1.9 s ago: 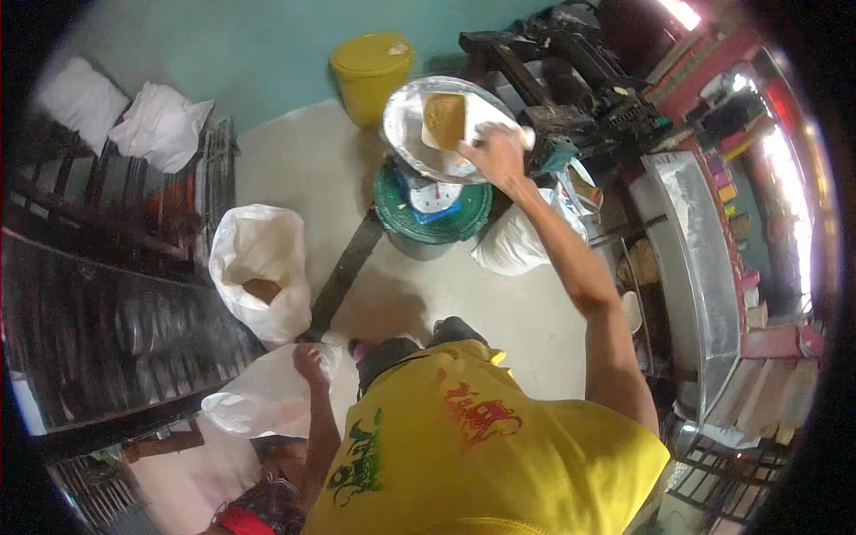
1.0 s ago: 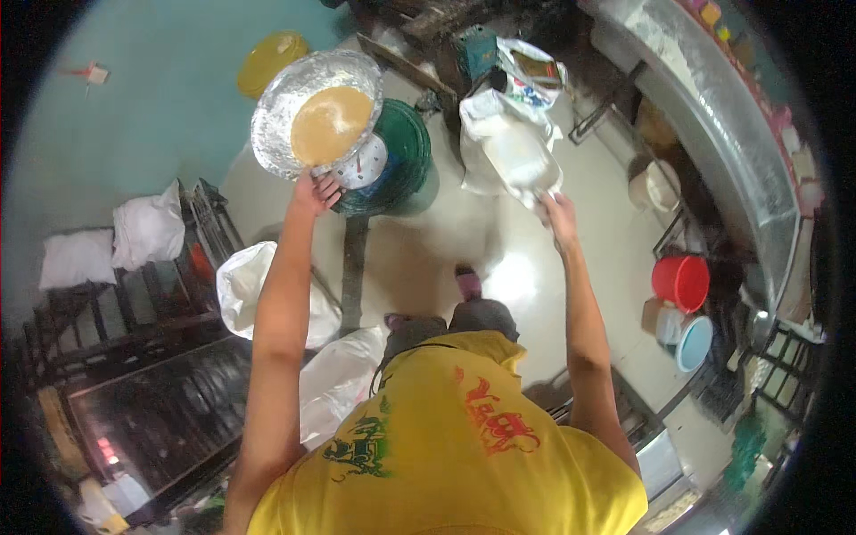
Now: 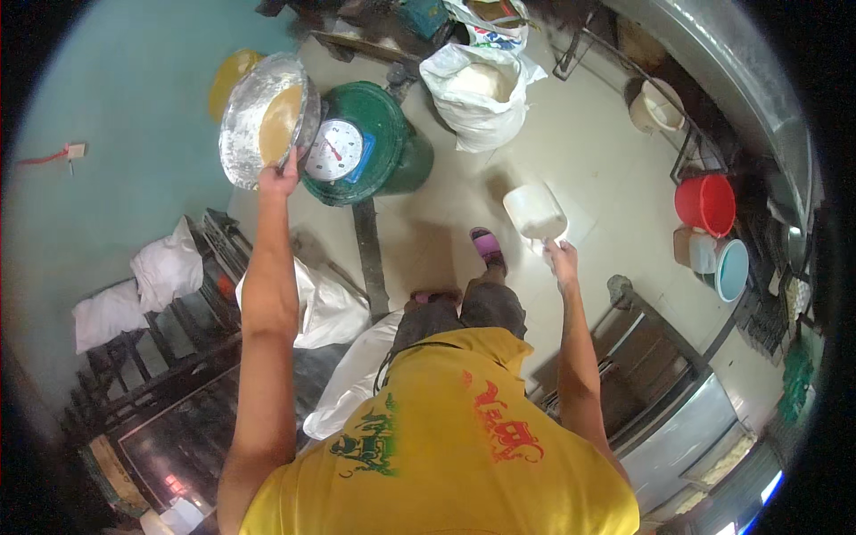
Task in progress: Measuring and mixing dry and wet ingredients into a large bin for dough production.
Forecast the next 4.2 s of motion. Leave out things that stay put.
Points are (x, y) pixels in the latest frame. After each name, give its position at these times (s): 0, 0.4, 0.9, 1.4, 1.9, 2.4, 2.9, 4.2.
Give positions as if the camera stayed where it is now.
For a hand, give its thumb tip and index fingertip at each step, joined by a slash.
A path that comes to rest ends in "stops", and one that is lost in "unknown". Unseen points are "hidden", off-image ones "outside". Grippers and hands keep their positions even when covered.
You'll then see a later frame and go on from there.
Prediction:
white plastic scoop: (535, 214) (501, 224) (374, 255) (278, 310) (279, 311) (281, 313) (283, 315) (244, 91)
left hand: (276, 157)/(289, 147) (253, 193)/(261, 181) (347, 339)/(357, 339) (324, 344)/(326, 350) (313, 360)/(321, 361) (309, 359)/(317, 359) (312, 363)/(317, 361) (354, 372)/(357, 370)
right hand: (547, 237)/(548, 246) (515, 246)/(519, 254) (388, 267)/(404, 265) (286, 318)/(289, 306) (344, 289)/(342, 282) (323, 307)/(325, 303) (294, 305)/(298, 300) (252, 127)/(252, 111)

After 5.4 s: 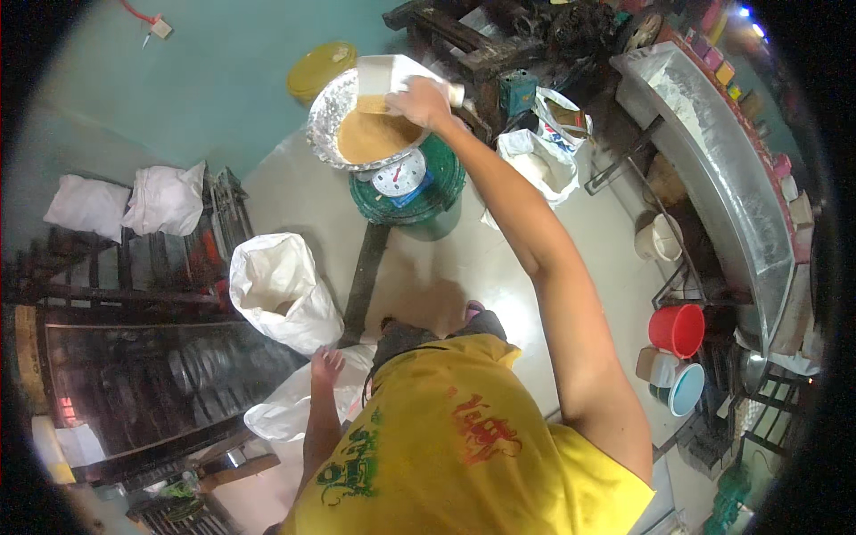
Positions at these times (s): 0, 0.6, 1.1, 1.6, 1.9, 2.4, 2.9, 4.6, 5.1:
white plastic scoop: (388, 84) (235, 247) hidden hidden hidden hidden hidden hidden hidden
large metal bowl: (372, 119) (372, 119) (372, 119) (372, 119) (372, 119) (369, 116) (499, 135) (741, 141) (731, 118)
left hand: (321, 345)/(328, 347) (327, 329)/(330, 333) (323, 357)/(328, 360) (359, 246)/(367, 248) (341, 182)/(353, 178) (373, 189)/(367, 172) (439, 185)/(444, 183) (716, 146)/(715, 146) (713, 137)/(712, 137)
right hand: (394, 97)/(404, 94) (275, 288)/(283, 275) (519, 319)/(521, 319) (513, 329)/(512, 327) (529, 282)/(526, 282) (394, 139)/(399, 141) (460, 137)/(475, 121) (765, 208)/(763, 206) (753, 175)/(753, 170)

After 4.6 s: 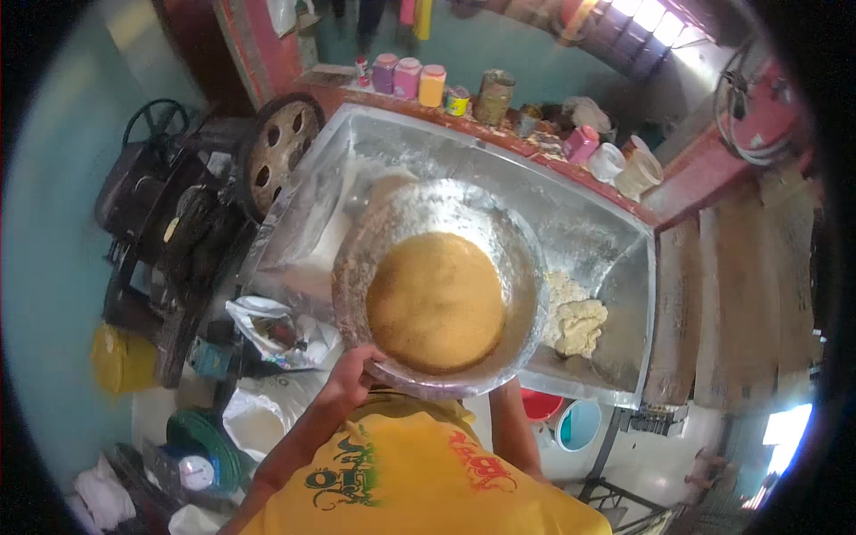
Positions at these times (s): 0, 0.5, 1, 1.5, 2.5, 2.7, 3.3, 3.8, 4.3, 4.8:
large metal bowl: (440, 288) (398, 275) (344, 277) (380, 228) (383, 313) (399, 335) (370, 474) (399, 509) outside outside
left hand: (381, 360)/(384, 354) (363, 365)/(367, 354) (344, 360)/(332, 330) (366, 276)/(391, 276) (373, 333)/(390, 340) (371, 370)/(390, 376) (350, 502)/(361, 496) (364, 524)/(372, 521) outside outside
right hand: (543, 319)/(544, 303) (492, 311)/(496, 285) (504, 300)/(489, 263) (402, 155)/(410, 152) (467, 341)/(483, 299) (520, 423)/(565, 372) (408, 488)/(397, 480) (383, 515)/(379, 503) (322, 529)/(316, 522) outside/(272, 532)

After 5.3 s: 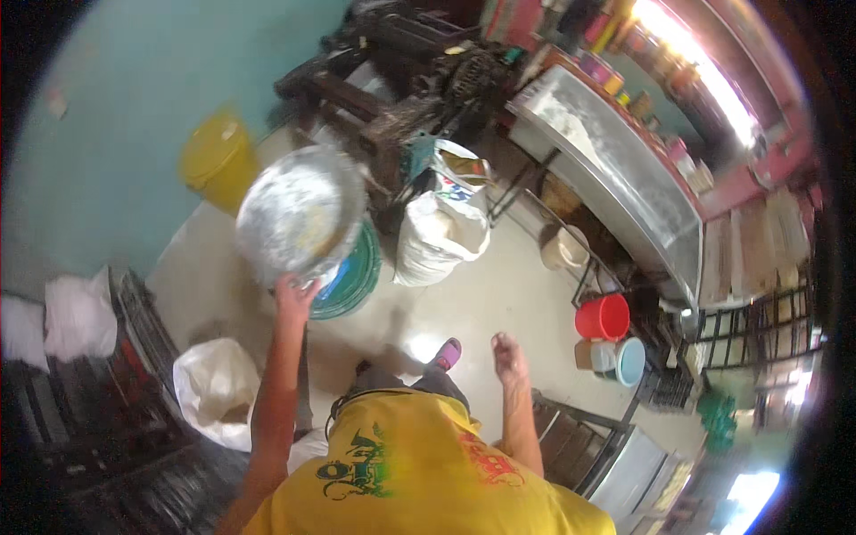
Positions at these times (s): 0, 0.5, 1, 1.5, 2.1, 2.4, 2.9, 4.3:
large metal bowl: (301, 218) (285, 209) stops
beige plastic bucket: (564, 247) (564, 247) (564, 247) (564, 247) hidden hidden hidden (526, 280)
left hand: (318, 284)/(298, 271) (312, 286)/(313, 287) (546, 245)/(557, 252) (582, 193)/(586, 205) (589, 168)/(589, 175) (602, 191)/(597, 187) (553, 271)/(549, 272) (502, 267)/(500, 270)
right hand: (508, 335)/(505, 339) (543, 212)/(548, 199) (567, 248)/(563, 240) (578, 341)/(576, 344) (606, 221)/(603, 224) (589, 248)/(585, 243) (589, 278)/(590, 280) (546, 291)/(540, 293)

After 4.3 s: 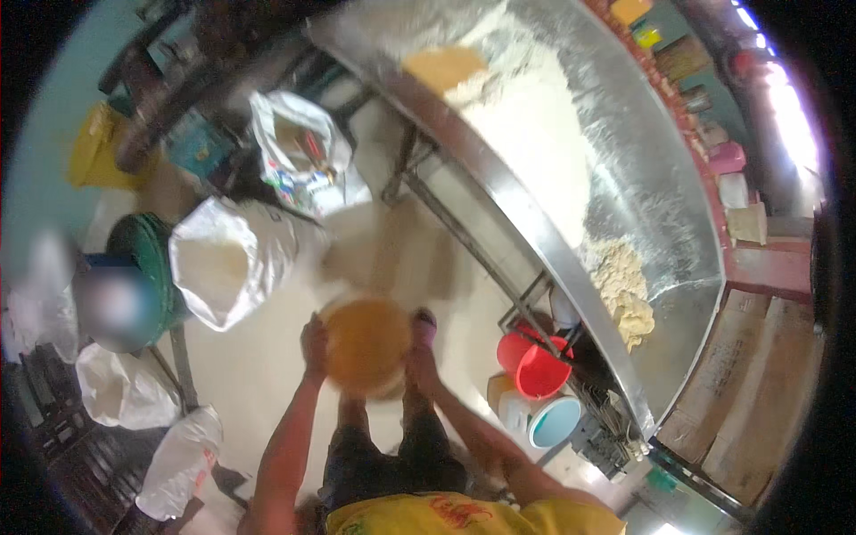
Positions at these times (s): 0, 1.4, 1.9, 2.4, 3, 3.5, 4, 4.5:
beige plastic bucket: (365, 345) (394, 76) (372, 59) (383, 57) (391, 69) (397, 82) (393, 93) (388, 99)
small pale spoon: hidden (371, 102) (359, 104) hidden hidden hidden hidden (434, 94)
left hand: (321, 323)/(325, 324) (267, 4)/(289, 17) outside outside outside outside outside outside
right hand: (416, 351)/(408, 350) (410, 106)/(407, 108) (389, 105)/(390, 109) (373, 122)/(371, 126) (413, 100)/(399, 98) (388, 137)/(381, 132) (427, 115)/(427, 109) (474, 89)/(451, 93)

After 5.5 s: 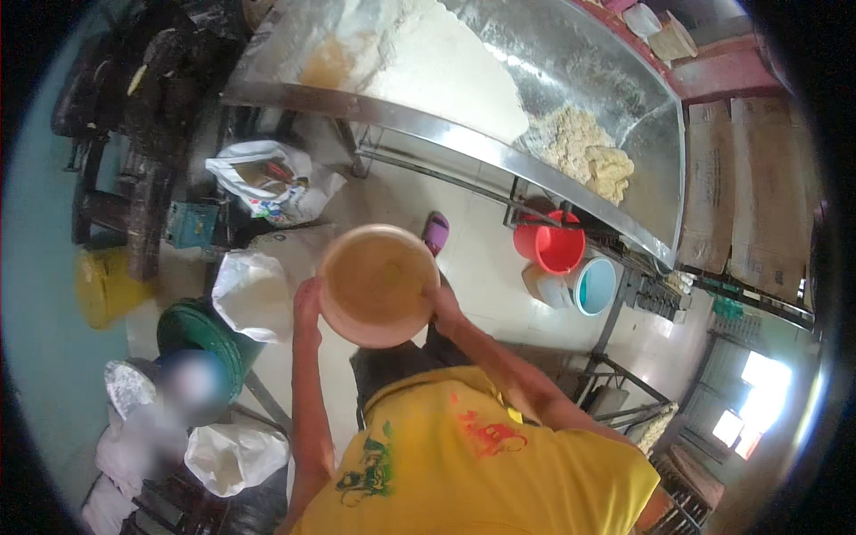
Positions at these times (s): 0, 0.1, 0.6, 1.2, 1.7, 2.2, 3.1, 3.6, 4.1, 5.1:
beige plastic bucket: (377, 286) (393, 294) (452, 228) (458, 191) stops
plastic oil jug: (546, 286) (546, 286) (546, 286) (546, 286) (547, 297) (501, 315) hidden hidden (543, 216) (543, 216)
light blue bucket: (593, 285) (593, 285) (593, 285) (593, 285) (593, 285) (593, 285) (593, 285) (593, 285) (593, 285) (548, 318)
teal water dipper: (583, 289) (583, 289) (583, 289) (583, 289) (583, 289) (583, 289) (583, 289) (583, 289) (583, 289) (538, 319)
left hand: (316, 283)/(323, 280) (335, 290)/(337, 284) (405, 319)/(404, 319) (569, 248)/(575, 231) (583, 168)/(581, 146) (599, 178)/(588, 168) (615, 208)/(607, 197) (603, 206)/(601, 189) (600, 179)/(587, 160) (574, 136)/(566, 111)
right hand: (423, 289)/(419, 291) (431, 298)/(429, 295) (454, 253)/(454, 253) (532, 314)/(531, 313) (545, 305)/(544, 304) (500, 315)/(501, 318) (468, 226)/(463, 224) (478, 313)/(476, 314) (559, 306)/(551, 301) (530, 344)/(524, 344)

